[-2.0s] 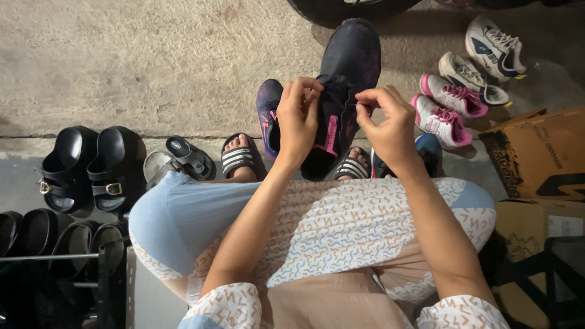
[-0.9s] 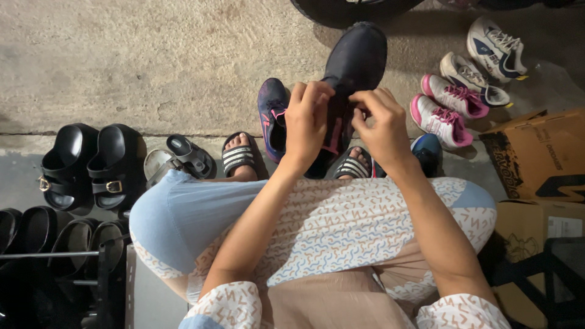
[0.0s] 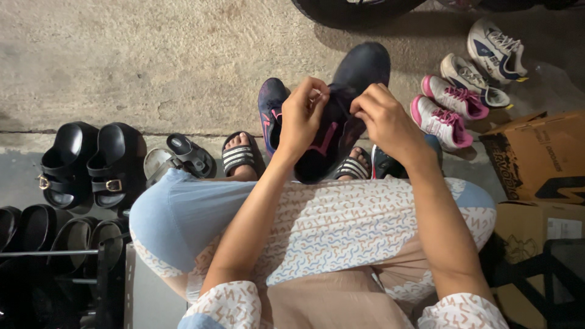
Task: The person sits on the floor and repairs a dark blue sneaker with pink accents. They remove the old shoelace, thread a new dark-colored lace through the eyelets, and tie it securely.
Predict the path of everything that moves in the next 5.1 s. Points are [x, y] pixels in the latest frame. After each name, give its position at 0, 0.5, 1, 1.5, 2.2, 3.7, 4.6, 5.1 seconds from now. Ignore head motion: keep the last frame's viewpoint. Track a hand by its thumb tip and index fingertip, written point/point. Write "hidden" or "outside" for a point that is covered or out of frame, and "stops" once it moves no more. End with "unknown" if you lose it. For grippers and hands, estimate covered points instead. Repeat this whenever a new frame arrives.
dark blue sneaker with pink accents: [340, 110] [351, 98] [347, 101] [343, 96] [338, 101] [339, 104] [341, 107] [342, 118]
dark shoelace: [347, 99] [356, 94] [363, 94] [354, 97] [349, 101] [348, 102] [353, 93] [356, 116]
left hand: [325, 96]/[322, 90] [353, 125]/[347, 111] [344, 110]/[344, 99] [342, 108]/[342, 99] [340, 113]/[341, 103] [343, 111]/[341, 103] [344, 116]/[344, 109] [345, 130]/[351, 123]
right hand: [358, 114]/[356, 109] [365, 106]/[364, 102] [369, 96]/[372, 91] [359, 98]/[363, 97] [350, 109]/[356, 109] [349, 106]/[355, 108] [361, 106]/[355, 94] [360, 121]/[359, 117]

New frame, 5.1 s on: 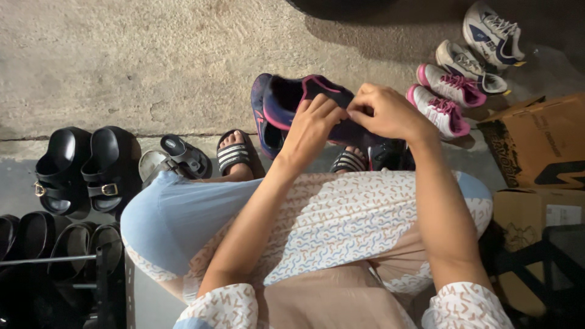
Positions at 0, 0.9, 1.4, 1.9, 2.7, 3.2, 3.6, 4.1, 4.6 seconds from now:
dark blue sneaker with pink accents: [335, 113] [352, 143] [353, 144] [355, 143] [344, 113] [336, 111] [339, 84] [319, 99] [321, 104]
dark shoelace: [349, 111] [407, 92] [441, 94] [464, 97] [393, 87] [368, 98] [378, 61] [358, 92] [347, 104]
left hand: [337, 126]/[344, 118] [346, 143]/[348, 139] [346, 147]/[349, 143] [350, 147]/[353, 143] [337, 145]/[351, 141] [333, 134]/[345, 130] [324, 107]/[324, 97] [318, 102]/[319, 107] [318, 99]/[320, 111]
right hand: [353, 116]/[353, 112] [487, 30]/[484, 27] outside/[584, 25] outside [436, 47]/[442, 52] [362, 103]/[371, 94] [355, 85]/[359, 86] [367, 95]/[355, 81] [349, 104]/[348, 98]

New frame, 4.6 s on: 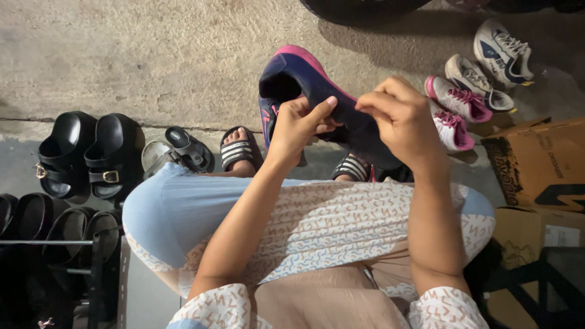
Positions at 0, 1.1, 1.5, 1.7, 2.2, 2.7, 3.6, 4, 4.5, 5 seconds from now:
dark blue sneaker with pink accents: [333, 106] [326, 111] [327, 114] [329, 114] [335, 113] [333, 111] [340, 97] [335, 78] stops
dark shoelace: [360, 108] [344, 109] [338, 110] [345, 103] [352, 95] [350, 92] [347, 83] [353, 83] [350, 85] [349, 87]
left hand: [330, 101]/[331, 113] [328, 99]/[330, 116] [324, 95]/[334, 109] [320, 94]/[336, 106] [313, 118]/[298, 105] [330, 102]/[336, 112] [315, 89]/[335, 93] [321, 95]/[337, 115] [313, 94]/[325, 109] [314, 91]/[333, 100]
right hand: [362, 108]/[362, 102] [347, 111]/[346, 94] [343, 118]/[342, 105] [350, 106]/[348, 100] [355, 98]/[355, 91] [355, 101]/[353, 94] [349, 97]/[349, 84] [349, 95]/[353, 80] [344, 93]/[350, 77] [348, 89]/[358, 86]

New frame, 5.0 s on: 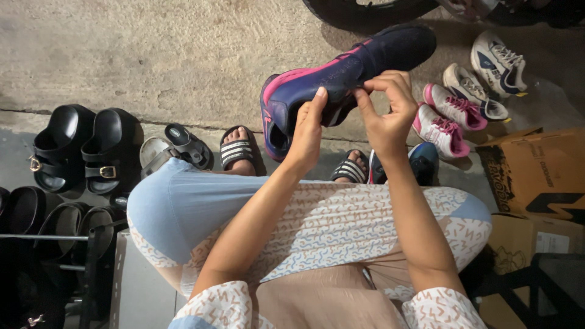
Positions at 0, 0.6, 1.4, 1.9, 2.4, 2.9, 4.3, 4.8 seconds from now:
dark blue sneaker with pink accents: [346, 77] [342, 83] [340, 87] [341, 90] [344, 89] [345, 93] [319, 101] [320, 101]
dark shoelace: [356, 89] [401, 97] [434, 94] [362, 104] [348, 113] [352, 110] [340, 108] [340, 107]
left hand: [320, 92]/[338, 102] [298, 78]/[327, 79] [297, 82]/[326, 82] [300, 83]/[327, 82] [302, 84]/[331, 86] [306, 86]/[330, 86] [323, 112]/[317, 87] [329, 114]/[320, 94]
right hand: [355, 91]/[366, 88] [468, 128]/[475, 128] [512, 143]/[535, 132] [372, 102]/[372, 97] [356, 112]/[354, 106] [356, 99]/[356, 97] [342, 99]/[341, 96] [346, 98]/[341, 98]

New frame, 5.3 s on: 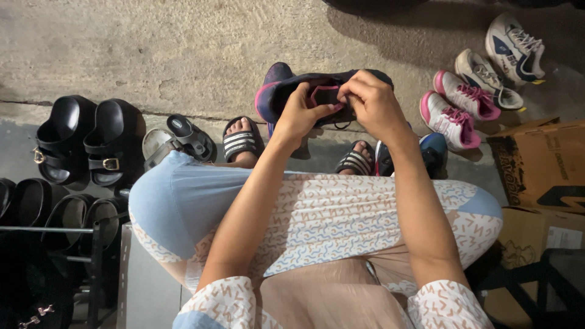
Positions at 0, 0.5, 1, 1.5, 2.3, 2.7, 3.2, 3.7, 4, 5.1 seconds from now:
dark blue sneaker with pink accents: [324, 98] [327, 108] [326, 107] [335, 100] [328, 109] [328, 127] [323, 119] [338, 106] [335, 120] [328, 121]
dark shoelace: [342, 102] [340, 108] [345, 105] [353, 100] [351, 103] [352, 121] [345, 114] [361, 110] [347, 127] [335, 131]
left hand: [335, 108]/[328, 89] [332, 108]/[331, 95] [333, 103]/[332, 93] [336, 111]/[328, 72] [336, 111]/[335, 92] [340, 125]/[339, 110] [332, 115]/[326, 99] [348, 114]/[350, 97] [335, 124]/[324, 100] [329, 130]/[319, 105]
right hand: [348, 94]/[343, 92] [344, 100]/[342, 98] [339, 101]/[341, 100] [344, 96]/[345, 95] [342, 99]/[343, 96] [345, 117]/[345, 117] [339, 108]/[338, 109] [354, 106]/[349, 105] [340, 120]/[338, 123] [334, 127]/[331, 126]

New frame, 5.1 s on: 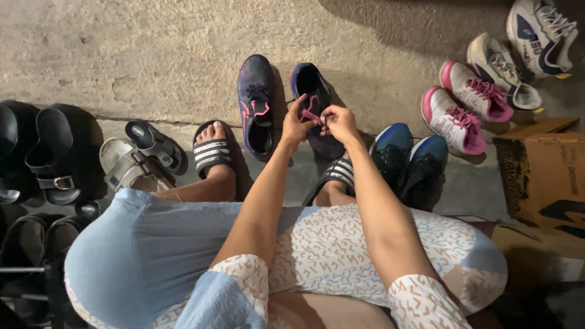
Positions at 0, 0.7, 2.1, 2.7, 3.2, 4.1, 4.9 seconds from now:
dark shoelace: [325, 122] [326, 124] [321, 125] [321, 122] [315, 122] [307, 151] [308, 148]
left hand: [317, 124]/[306, 92] [318, 122]/[306, 91] [319, 113]/[318, 94] [327, 107]/[329, 96] [327, 106]/[321, 102] [324, 103]/[318, 82] [302, 109]/[308, 100]
right hand: [324, 117]/[320, 117] [322, 118]/[321, 118] [324, 123]/[321, 124] [323, 111]/[320, 123] [321, 110]/[318, 113] [298, 179]/[300, 181] [302, 182]/[305, 186]

